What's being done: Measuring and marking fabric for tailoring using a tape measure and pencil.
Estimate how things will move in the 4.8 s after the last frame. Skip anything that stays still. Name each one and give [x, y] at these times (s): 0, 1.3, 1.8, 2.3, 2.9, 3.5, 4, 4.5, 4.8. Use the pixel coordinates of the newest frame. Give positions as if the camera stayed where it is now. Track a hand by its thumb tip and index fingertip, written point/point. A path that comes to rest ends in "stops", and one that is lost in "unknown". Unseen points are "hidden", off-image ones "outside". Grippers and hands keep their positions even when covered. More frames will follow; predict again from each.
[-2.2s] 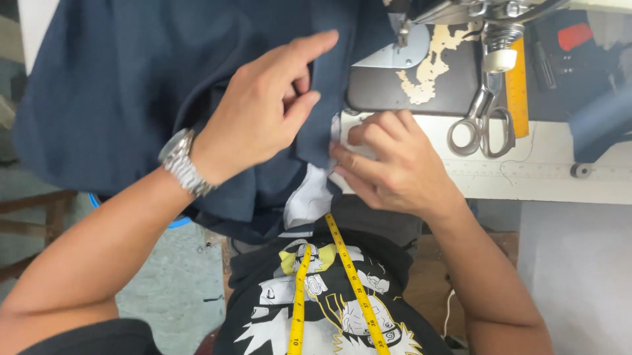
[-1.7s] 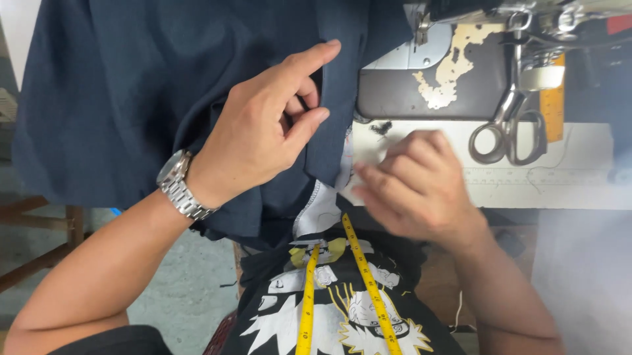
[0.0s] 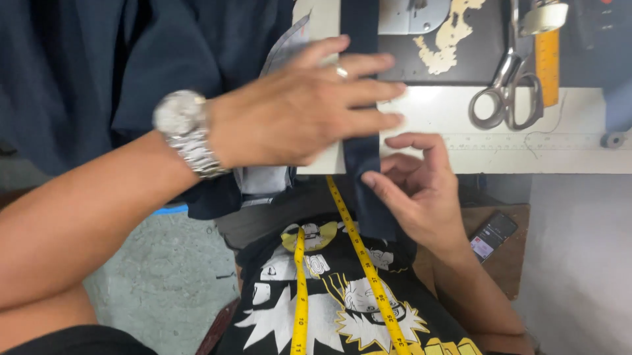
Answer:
navy trousers with pale lining: [148, 69] [148, 69] [148, 69] [148, 69] [150, 61] [148, 53] [140, 43] stops
navy waistband strip: [360, 79] [356, 54] [389, 27] [294, 39] [287, 37] [294, 36] [297, 34] [298, 33] [302, 32]
right hand: [368, 177]/[394, 150] [356, 174]/[355, 154] [388, 162]/[382, 156] [294, 123]/[286, 104] [308, 141]/[307, 132] [316, 140]/[312, 135] [323, 127]/[327, 110] [307, 122]/[305, 101] [313, 127]/[308, 99]

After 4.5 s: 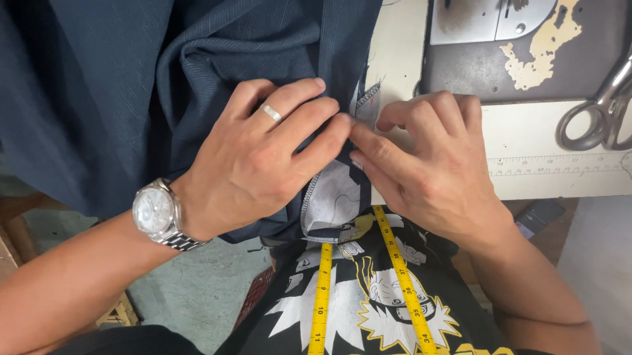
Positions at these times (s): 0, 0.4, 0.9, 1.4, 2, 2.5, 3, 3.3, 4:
navy waistband strip: [346, 49] [349, 43] [340, 40] [339, 34] [344, 33] [338, 48] [342, 59] stops
red tailor's chalk: hidden hidden hidden hidden [377, 120] [376, 199] [372, 205] [371, 204] hidden
left hand: [324, 124]/[341, 120] [334, 138]/[335, 109] [330, 146]/[324, 103] [331, 145]/[311, 112] [332, 137]/[312, 111] [338, 148]/[308, 114] [336, 121]/[314, 136] [327, 120]/[323, 133] [335, 125]/[327, 134]

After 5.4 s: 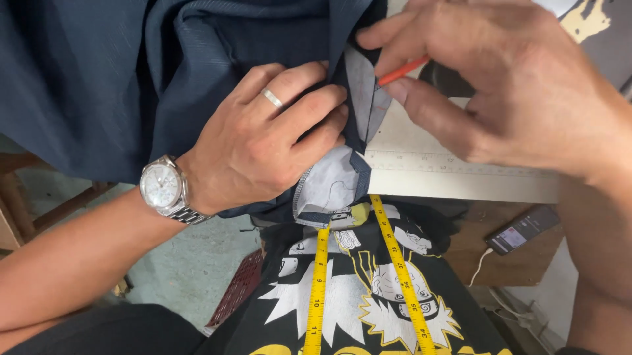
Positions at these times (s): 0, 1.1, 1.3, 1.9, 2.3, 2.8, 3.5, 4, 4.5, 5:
navy waistband strip: [354, 30] [358, 35] [357, 36] [371, 41] [375, 42] [373, 34] [360, 60] [355, 52] [364, 29] [364, 29]
yellow ruler: hidden hidden hidden hidden [617, 91] [617, 91] [523, 211] [485, 259] [322, 211] [320, 204]
red tailor's chalk: [402, 72] [405, 69] [388, 83] [389, 92] [374, 94] hidden hidden [486, 286] [359, 250] [429, 226]
left hand: [343, 118]/[337, 110] [328, 115]/[342, 107] [325, 114]/[339, 109] [339, 101]/[341, 109] [339, 98]/[338, 109] [343, 95]/[341, 110] [323, 98]/[319, 117] [314, 98]/[312, 112] [351, 131]/[342, 93] [352, 146]/[344, 92]
right hand: [394, 79]/[389, 72] [395, 74]/[388, 66] [387, 75]/[381, 71] [387, 80]/[390, 78] [382, 87]/[380, 77] outside outside [447, 280]/[467, 244] [318, 249]/[332, 236] [420, 230]/[418, 211]

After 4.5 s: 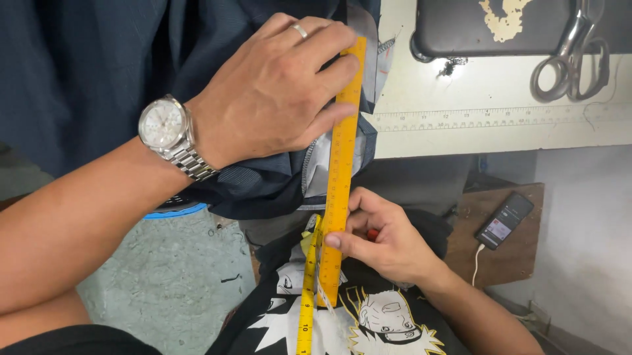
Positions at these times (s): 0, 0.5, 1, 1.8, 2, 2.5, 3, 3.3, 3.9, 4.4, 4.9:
navy waistband strip: [361, 20] [361, 20] [361, 20] [361, 20] [361, 20] [361, 20] [361, 20] [340, 3] outside outside [428, 36]
yellow ruler: [342, 173] [341, 160] [345, 147] [338, 137] [340, 133] [342, 136] [352, 156] outside outside stops
red tailor's chalk: [372, 235] [428, 216] [417, 97] [377, 60] [375, 61] [369, 61] [366, 237] outside outside [543, 149] [461, 209]
left hand: [353, 109]/[345, 67] [355, 124]/[347, 67] [355, 122]/[351, 61] [359, 122]/[347, 61] [358, 122]/[344, 61] [359, 117]/[340, 67] [354, 124]/[345, 58] [340, 96]/[356, 64] [348, 89]/[346, 102] [316, 98]/[306, 78] [370, 208]/[378, 205]
right hand: [330, 239]/[342, 227] [420, 222]/[415, 203] [404, 112]/[415, 77] [383, 57]/[377, 48] [381, 58]/[374, 50] [378, 58]/[371, 47] [363, 241]/[353, 239] outside/[627, 171] outside [567, 268]/[535, 265] [465, 211]/[450, 210]

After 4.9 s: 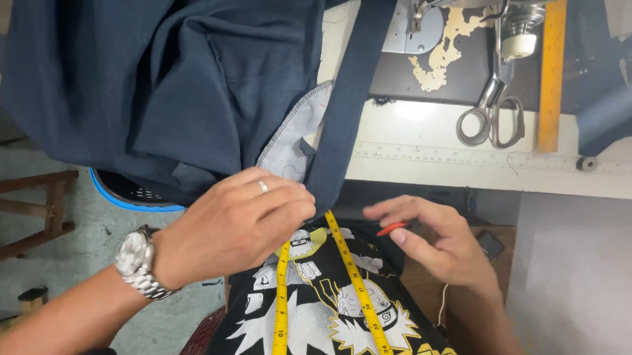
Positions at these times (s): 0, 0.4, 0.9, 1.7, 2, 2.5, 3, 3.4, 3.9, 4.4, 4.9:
navy waistband strip: [355, 79] [370, 138] [392, 133] [387, 131] [439, 99] [418, 134] [412, 130] [381, 112] [372, 118] [415, 121] [413, 134]
red tailor's chalk: [392, 229] [412, 196] [433, 184] [415, 188] [412, 211] [380, 182] [378, 163] [371, 129] [363, 128] [361, 149] [551, 93]
left hand: [299, 214]/[306, 212] [370, 42]/[357, 43] [358, 56]/[355, 43] [368, 88]/[365, 61] [332, 131]/[320, 149] [317, 153]/[303, 147] [333, 137]/[307, 137] [317, 122]/[301, 130] [315, 121]/[302, 144] [330, 126]/[320, 139] [323, 142]/[311, 150]
right hand: [394, 231]/[383, 229] [409, 200]/[402, 194] [432, 186]/[424, 182] [410, 190]/[407, 186] [411, 210]/[406, 204] [380, 178]/[378, 177] [375, 163]/[381, 152] [375, 130]/[384, 118] [363, 128]/[373, 129] [363, 150]/[368, 150] [562, 96]/[544, 126]

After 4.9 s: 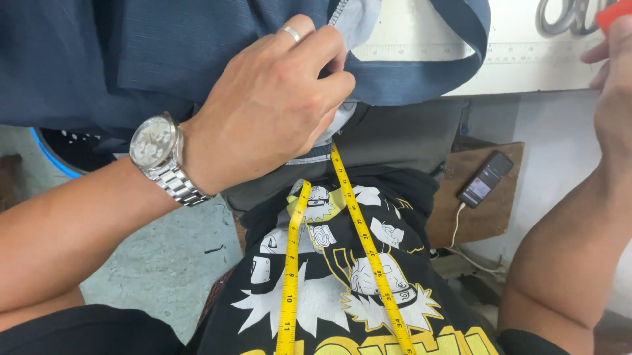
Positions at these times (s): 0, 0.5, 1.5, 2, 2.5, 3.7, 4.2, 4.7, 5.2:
navy waistband strip: [454, 71] [463, 47] [438, 68] [383, 60] [368, 86] [404, 148] [380, 116] [422, 63] [383, 80]
red tailor's chalk: [614, 16] [363, 86] [481, 94] [441, 130] [430, 167] [502, 161] [515, 127] [489, 150] [475, 164]
left hand: [333, 90]/[319, 99] [337, 73]/[320, 87] [333, 105]/[352, 96] unknown
right hand: [630, 17]/[596, 60] [365, 85]/[377, 84] [484, 86]/[491, 75] [380, 195]/[366, 84] [383, 157]/[407, 181] [424, 156]/[424, 114] [446, 116]/[464, 123] [479, 85]/[456, 76] [439, 122]/[446, 103]

